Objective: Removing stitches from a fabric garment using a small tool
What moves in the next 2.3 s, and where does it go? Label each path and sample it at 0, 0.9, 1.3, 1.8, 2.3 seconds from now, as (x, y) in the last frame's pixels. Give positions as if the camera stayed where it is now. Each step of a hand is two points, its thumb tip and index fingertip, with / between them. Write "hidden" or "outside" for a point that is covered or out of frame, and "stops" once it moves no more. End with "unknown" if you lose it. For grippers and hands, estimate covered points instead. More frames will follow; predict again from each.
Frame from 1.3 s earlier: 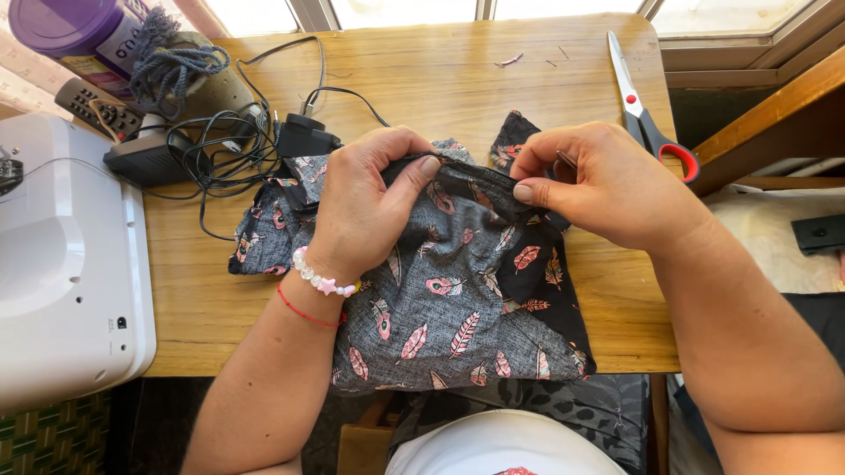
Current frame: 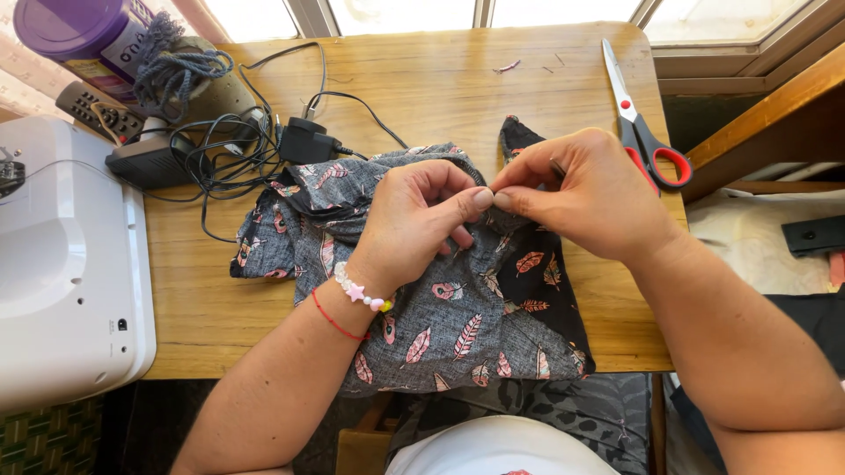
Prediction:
small metal stitch-removing tool: (557, 169) (548, 195) (521, 191) (548, 172) (549, 178)
left hand: (491, 194)/(479, 203) (422, 147)/(418, 150) (488, 208)/(463, 178) (460, 195)/(464, 202) (459, 192)/(456, 190)
right hand: (490, 195)/(487, 201) (517, 225)/(520, 227) (492, 197)/(482, 188) (526, 179)/(504, 191) (491, 201)/(493, 198)

